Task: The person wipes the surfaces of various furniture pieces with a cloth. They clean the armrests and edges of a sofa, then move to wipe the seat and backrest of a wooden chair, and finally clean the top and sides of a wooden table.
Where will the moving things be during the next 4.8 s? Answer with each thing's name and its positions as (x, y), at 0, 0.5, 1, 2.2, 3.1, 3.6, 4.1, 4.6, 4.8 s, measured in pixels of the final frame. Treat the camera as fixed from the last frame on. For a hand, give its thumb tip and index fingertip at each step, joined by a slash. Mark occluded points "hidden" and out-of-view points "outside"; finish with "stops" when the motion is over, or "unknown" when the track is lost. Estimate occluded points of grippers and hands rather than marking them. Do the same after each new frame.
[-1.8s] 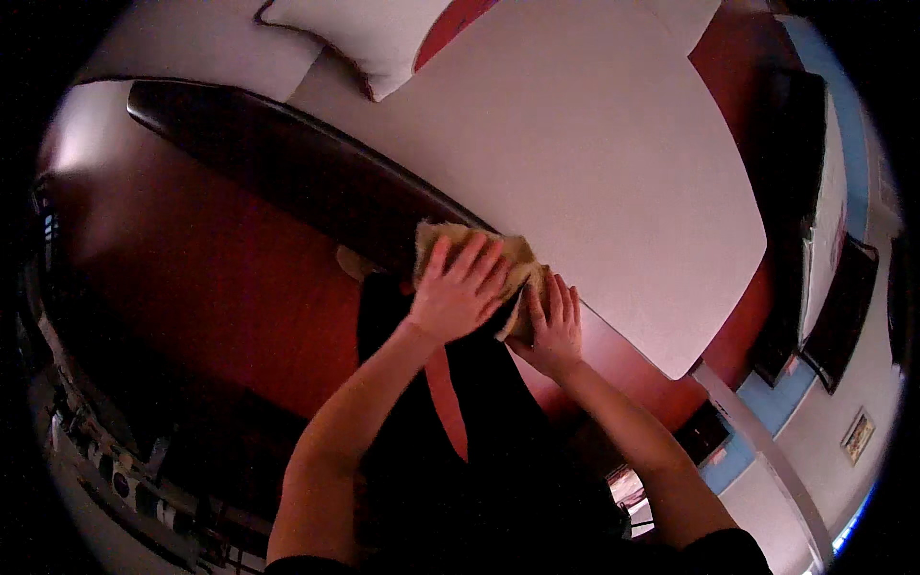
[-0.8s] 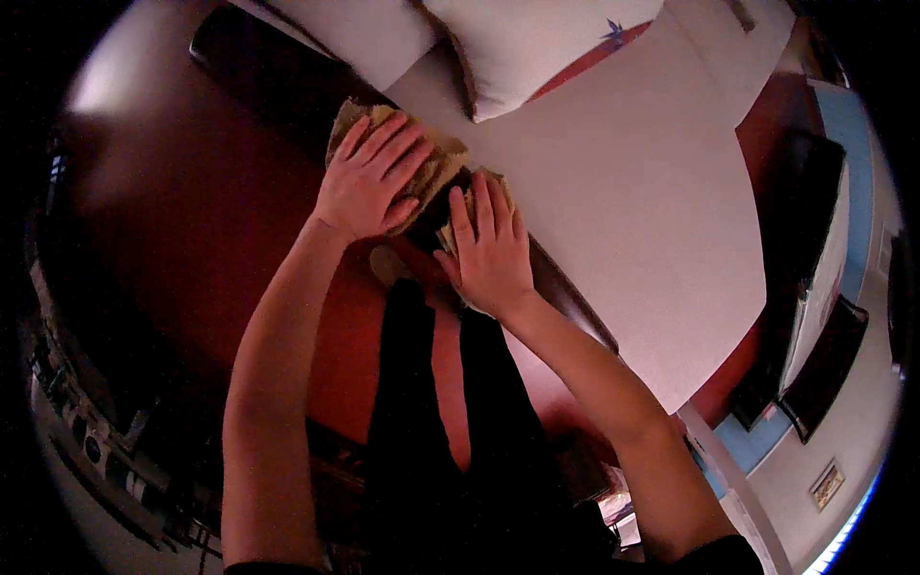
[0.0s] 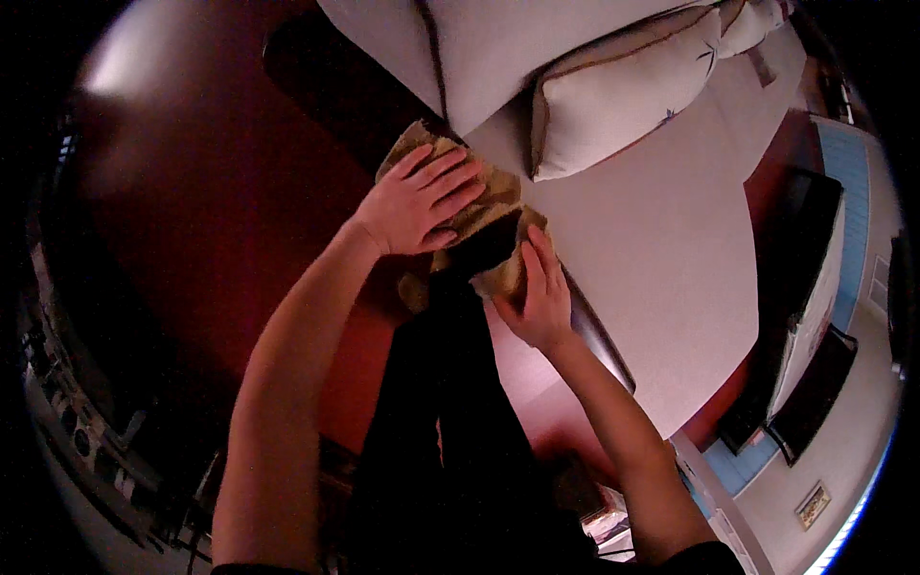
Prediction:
tan cleaning cloth: (448, 184) (448, 192) (358, 114) (402, 143) (313, 130) (332, 161) (349, 126) (258, 315) (242, 347)
tan cleaning cloth: (515, 262) (502, 263) (412, 173) (453, 210) (347, 228) (388, 233) (401, 113) (254, 270) (236, 311)
left hand: (451, 235)/(484, 185) (455, 252)/(483, 199) (378, 140)/(360, 92) (446, 189)/(447, 150) (342, 145)/(354, 131) (343, 199)/(350, 166) (332, 149)/(352, 145) (240, 315)/(247, 299) (232, 353)/(238, 340)
right hand: (503, 292)/(531, 239) (494, 299)/(504, 242) (394, 190)/(397, 125) (444, 230)/(454, 166) (344, 214)/(366, 156) (376, 214)/(388, 163) (384, 126)/(391, 80) (246, 282)/(266, 282) (229, 316)/(243, 316)

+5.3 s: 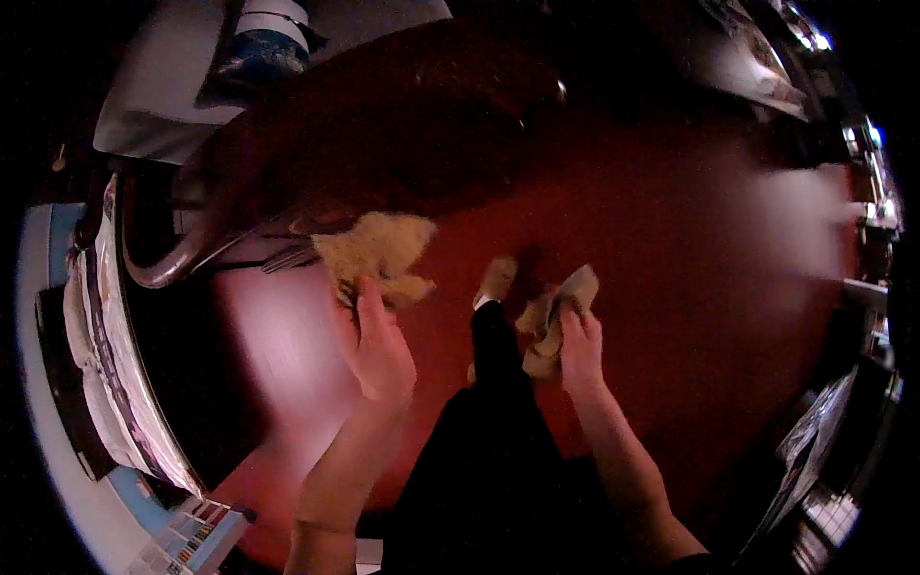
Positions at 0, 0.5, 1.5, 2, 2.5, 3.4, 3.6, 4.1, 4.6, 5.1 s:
tan cleaning cloth: (374, 256) (419, 87) (407, 116) (366, 127) (237, 219) (141, 265) (140, 254) (149, 200) (144, 195) (210, 210)
tan cleaning cloth: (556, 319) (488, 88) (470, 75) (388, 84) (235, 184) (144, 269) (147, 256) (179, 210) (205, 190) (228, 171)
left hand: (370, 288)/(356, 265) (468, 113)/(465, 70) (466, 101)/(458, 74) (396, 121)/(395, 102) (254, 218)/(251, 194) (152, 264)/(134, 260) (149, 258)/(128, 254) (144, 196)/(131, 199) (155, 186)/(144, 183) (237, 201)/(219, 185)
right hand: (564, 305)/(551, 293) (487, 99)/(481, 69) (459, 83)/(463, 63) (379, 90)/(390, 69) (230, 201)/(236, 174) (147, 288)/(140, 255) (146, 270)/(148, 244) (178, 214)/(181, 215) (205, 190)/(211, 189) (241, 200)/(225, 184)

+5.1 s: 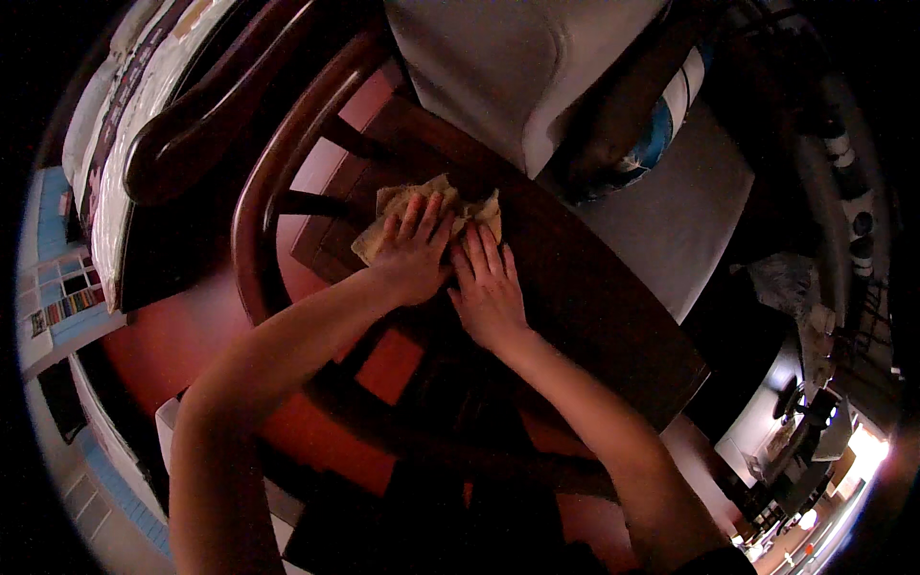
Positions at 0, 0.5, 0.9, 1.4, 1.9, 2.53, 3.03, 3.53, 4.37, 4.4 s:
tan cleaning cloth: (402, 216) (385, 147) (349, 174) (326, 248) (347, 285) (426, 322) (450, 342) (469, 320) (540, 231) (547, 235)
tan cleaning cloth: (477, 227) (504, 258) (449, 223) (392, 246) (413, 305) (468, 316) (499, 352) (499, 310) (538, 281) (542, 282)
left hand: (446, 264)/(444, 206) (443, 150)/(398, 122) (388, 194)/(343, 173) (330, 269)/(351, 247) (359, 296)/(362, 281) (423, 328)/(415, 320) (440, 367)/(437, 361) (482, 303)/(474, 296) (536, 243)/(536, 225) (543, 247)/(546, 228)
right hand: (457, 289)/(459, 244) (480, 312)/(495, 262) (426, 282)/(438, 231) (395, 290)/(388, 267) (391, 327)/(387, 322) (466, 340)/(464, 336) (509, 368)/(504, 364) (504, 354)/(508, 350) (544, 298)/(558, 280) (551, 297)/(565, 279)

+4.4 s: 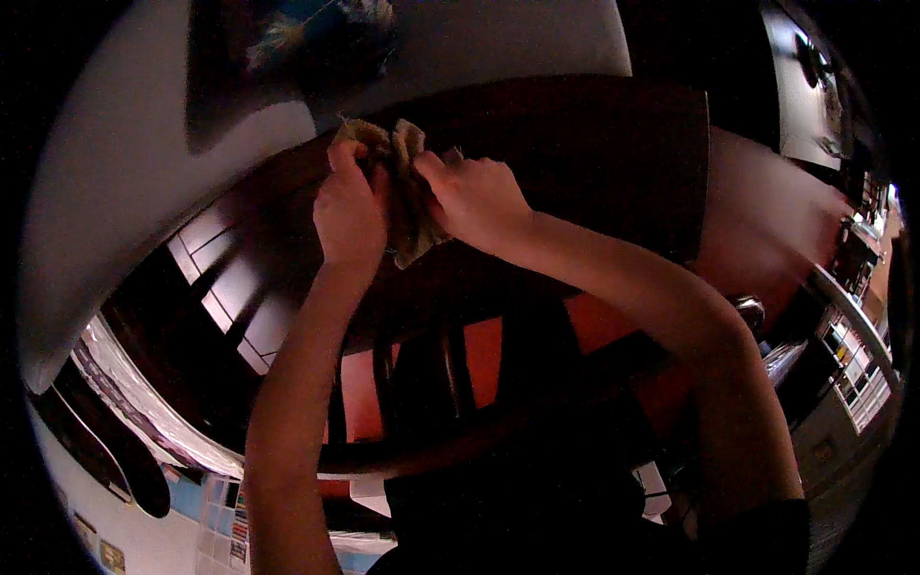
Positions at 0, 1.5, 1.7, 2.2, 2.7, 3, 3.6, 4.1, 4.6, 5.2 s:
tan cleaning cloth: (367, 155) (476, 320) (537, 293) (609, 265) (635, 255) (653, 166) (628, 275) (638, 141) (630, 270) (648, 219)
tan cleaning cloth: (414, 194) (488, 286) (550, 284) (620, 236) (641, 221) (647, 117) (661, 253) (647, 103) (650, 241) (656, 214)
left hand: (377, 169)/(357, 152) (484, 307)/(472, 290) (556, 295)/(534, 278) (623, 252)/(613, 237) (637, 257)/(624, 248) (648, 143)/(630, 134) (621, 283)/(615, 277) (647, 146)/(635, 139) (623, 270)/(615, 261) (657, 193)/(647, 198)
right hand: (438, 195)/(432, 166) (522, 312)/(510, 298) (557, 294)/(547, 279) (626, 237)/(619, 223) (653, 231)/(649, 219) (654, 109)/(656, 100) (661, 271)/(662, 259) (657, 113)/(660, 105) (663, 254)/(663, 239) (656, 221)/(649, 195)

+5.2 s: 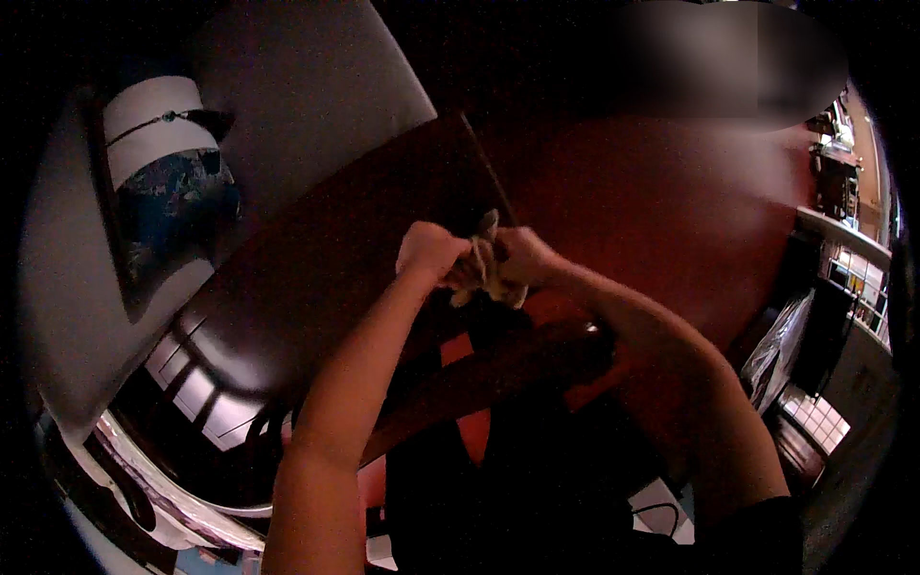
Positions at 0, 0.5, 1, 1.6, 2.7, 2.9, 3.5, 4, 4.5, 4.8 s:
tan cleaning cloth: (466, 279) (443, 288) (440, 296) (523, 109) hidden hidden outside outside outside outside
tan cleaning cloth: (496, 263) (466, 279) (469, 271) (528, 72) outside hidden hidden hidden outside hidden
left hand: (468, 249)/(460, 258) (445, 256)/(437, 266) (432, 263)/(423, 268) (537, 103)/(512, 105) unknown
right hand: (496, 270)/(484, 246) (472, 285)/(461, 257) (477, 275)/(471, 256) (540, 74)/(541, 72) unknown

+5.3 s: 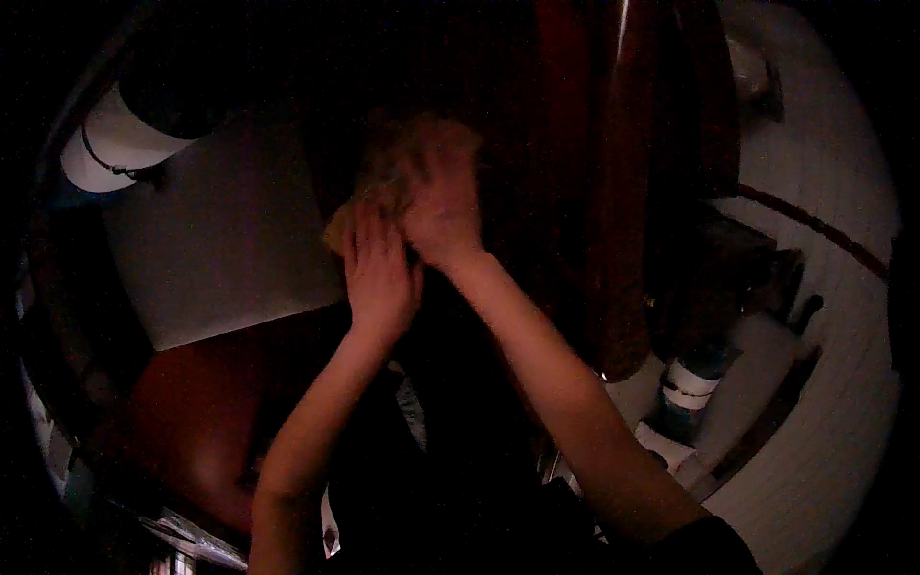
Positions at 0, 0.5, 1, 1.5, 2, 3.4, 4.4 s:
tan cleaning cloth: (362, 218) (415, 200) (341, 208) (581, 339) hidden hidden hidden
tan cleaning cloth: (424, 155) (515, 164) (372, 193) (647, 346) (673, 236) (658, 275) (688, 304)
left hand: (415, 266)/(393, 215) (440, 263)/(437, 211) (424, 285)/(418, 244) (587, 407)/(601, 382) (624, 345)/(638, 285) (615, 382)/(620, 334) (668, 343)/(672, 326)
right hand: (407, 193)/(407, 153) (490, 193)/(524, 161) (375, 227)/(354, 202) (628, 389)/(641, 350) (651, 283)/(682, 226) (635, 319)/(667, 265) (705, 314)/(698, 295)

